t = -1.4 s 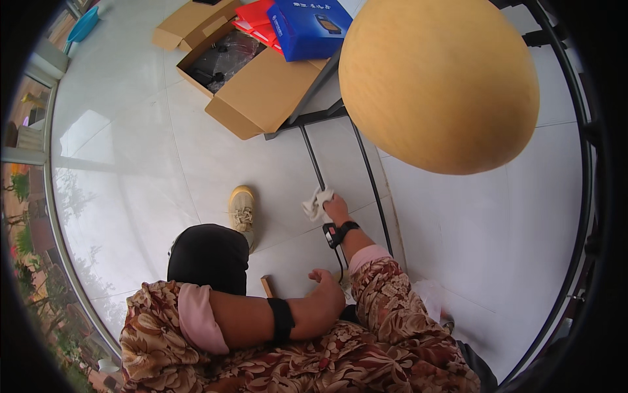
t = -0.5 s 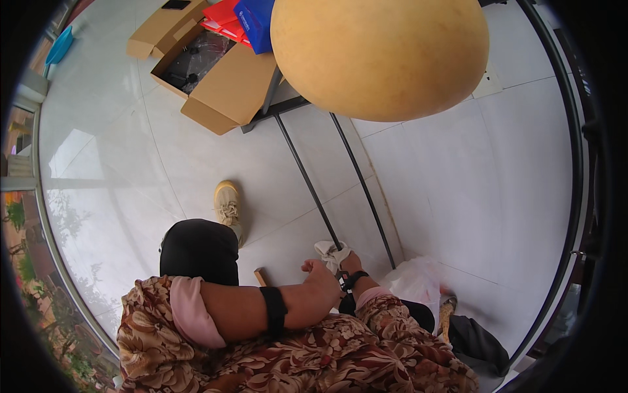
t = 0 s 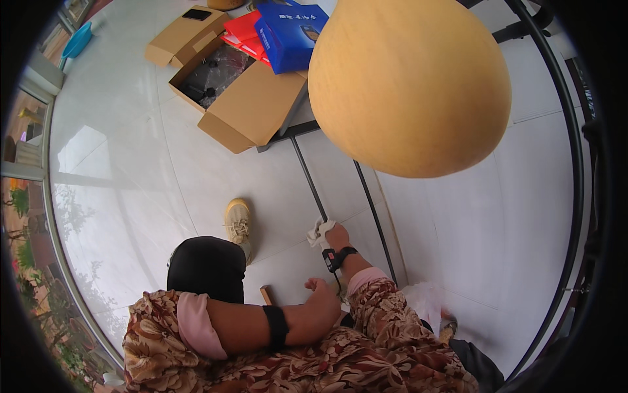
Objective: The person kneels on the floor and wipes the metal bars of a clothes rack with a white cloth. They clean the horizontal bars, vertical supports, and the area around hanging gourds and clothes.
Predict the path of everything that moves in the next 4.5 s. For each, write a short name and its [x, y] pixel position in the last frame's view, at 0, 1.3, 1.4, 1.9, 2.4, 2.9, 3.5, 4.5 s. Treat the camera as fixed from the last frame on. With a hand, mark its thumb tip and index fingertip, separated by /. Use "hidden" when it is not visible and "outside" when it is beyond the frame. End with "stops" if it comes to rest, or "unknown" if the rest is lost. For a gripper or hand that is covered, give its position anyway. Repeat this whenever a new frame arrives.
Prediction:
white cloth: [320, 234] [347, 237] [351, 237] [356, 250] [361, 262] [366, 274] [392, 230] [366, 246]
left hand: [308, 333]/[316, 307] [316, 309]/[316, 298] [316, 308]/[316, 297] [316, 306]/[315, 296] [317, 309]/[315, 299] [307, 315]/[314, 303] [339, 231]/[354, 212] [379, 269]/[376, 258]
right hand: [323, 226]/[326, 227] [367, 238]/[363, 243] [375, 236]/[373, 240] [357, 178]/[360, 178] [359, 210]/[368, 215] [376, 271]/[381, 273] [410, 238]/[415, 226] [421, 230]/[413, 223]

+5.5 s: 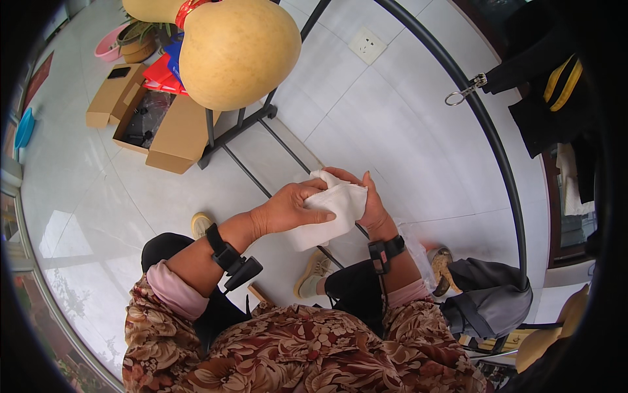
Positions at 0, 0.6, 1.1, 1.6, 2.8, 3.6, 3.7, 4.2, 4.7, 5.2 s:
white cloth: [332, 208] [324, 196] [331, 173] [323, 182] hidden [224, 104] [230, 123] [241, 111] [222, 138] [230, 101]
left hand: [334, 220]/[336, 208] [327, 203]/[324, 196] [307, 179]/[288, 178] [329, 188]/[315, 168] [205, 92]/[201, 79] [233, 75]/[226, 54] [234, 77]/[225, 55] [236, 69]/[228, 54] stops
right hand: [368, 168]/[324, 168] [336, 186]/[320, 172] [350, 165]/[348, 156] [336, 177]/[329, 165] [251, 88]/[260, 77] [227, 112]/[242, 93] [224, 123]/[236, 109] [252, 132]/[258, 125] [216, 136]/[223, 128] [242, 123]/[250, 115]

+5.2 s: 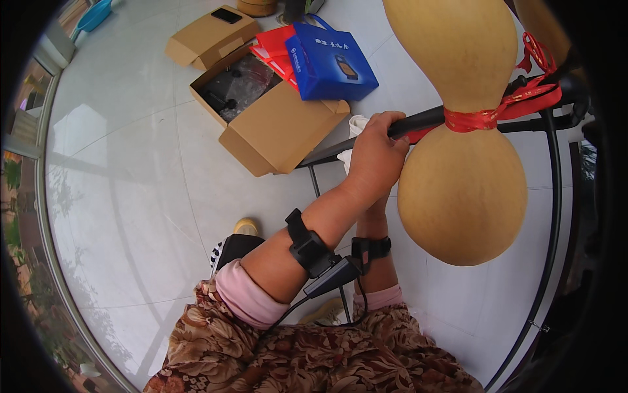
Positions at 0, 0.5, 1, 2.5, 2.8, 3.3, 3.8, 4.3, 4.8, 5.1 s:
white cloth: [353, 138] [350, 141] [328, 156] hidden hidden hidden hidden [481, 131] hidden hidden
left hand: [405, 142]/[401, 123] [402, 138]/[401, 119] [403, 144]/[402, 122] [395, 136]/[393, 121] [402, 142]/[401, 124] [373, 131]/[381, 129] [386, 140]/[389, 127] [398, 138]/[392, 121] [399, 140]/[397, 119] [403, 123]/[405, 117]
right hand: [357, 169]/[363, 161] [368, 163]/[375, 156] [327, 156]/[338, 149] [405, 165]/[411, 163] [393, 160]/[399, 158] [369, 155]/[377, 153] [365, 157]/[372, 154] [484, 141]/[484, 126] [447, 110]/[449, 106] [416, 130]/[417, 125]

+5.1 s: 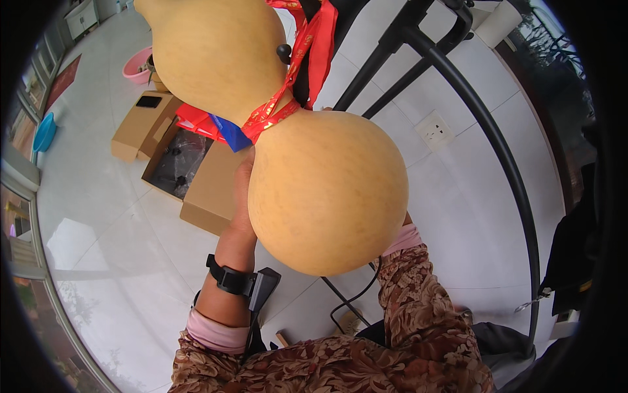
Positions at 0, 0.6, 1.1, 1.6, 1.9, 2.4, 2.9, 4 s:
white cloth: hidden hidden [313, 294] [354, 326] [448, 344] [539, 294] [528, 186] [509, 204]
left hand: [274, 153]/[281, 143] [286, 167]/[285, 162] [288, 169]/[278, 154] [280, 257]/[273, 239] [295, 257]/[287, 242] [286, 169]/[269, 154] [297, 151]/[294, 145] [285, 146]/[282, 143]
right hand: [315, 140]/[316, 134] [307, 184]/[310, 179] [323, 292]/[316, 282] [371, 329]/[360, 316] [456, 354]/[469, 333] [545, 297]/[552, 290] [510, 194]/[538, 175] [512, 238]/[530, 220]

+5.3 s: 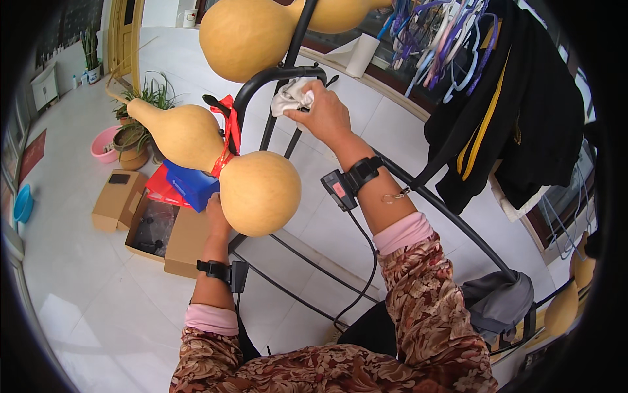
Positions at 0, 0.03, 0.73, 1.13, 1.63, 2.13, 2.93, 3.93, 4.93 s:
white cloth: [291, 98] [292, 97] [292, 107] [391, 172] [459, 221] [422, 199] [454, 224] [440, 212] [436, 203]
left hand: [233, 196]/[225, 197] [233, 196]/[225, 197] [233, 195]/[229, 190] [232, 194]/[228, 189] [231, 198]/[225, 191] [236, 200]/[228, 193] [230, 194]/[224, 183] [235, 204]/[230, 192] [228, 200]/[222, 188]
right hand: [290, 117]/[306, 94] [288, 114]/[307, 89] [298, 123]/[300, 115] [390, 173]/[404, 180] [457, 227]/[473, 203] [425, 208]/[437, 183] [453, 236]/[465, 212] [440, 218]/[453, 197] [436, 221]/[449, 202]

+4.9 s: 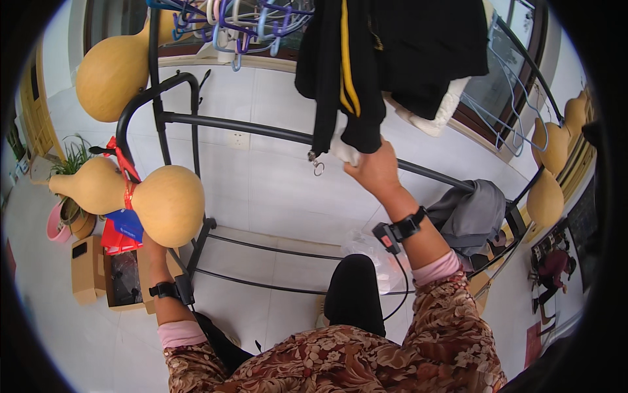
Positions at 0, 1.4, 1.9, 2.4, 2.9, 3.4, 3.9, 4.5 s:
white cloth: [344, 146] [314, 137] [176, 110] [236, 121] [406, 160] [339, 145] [212, 115] [284, 131]
left hand: [165, 224]/[156, 216] [165, 217]/[154, 210] [164, 214]/[154, 208] [161, 212]/[153, 207] [160, 217]/[153, 217] stops
right hand: [352, 163]/[357, 140] [311, 150]/[320, 125] [183, 128]/[190, 107] [245, 139]/[250, 118] [404, 175]/[410, 151] [341, 154]/[351, 132] [219, 133]/[228, 113] [290, 147]/[294, 119]

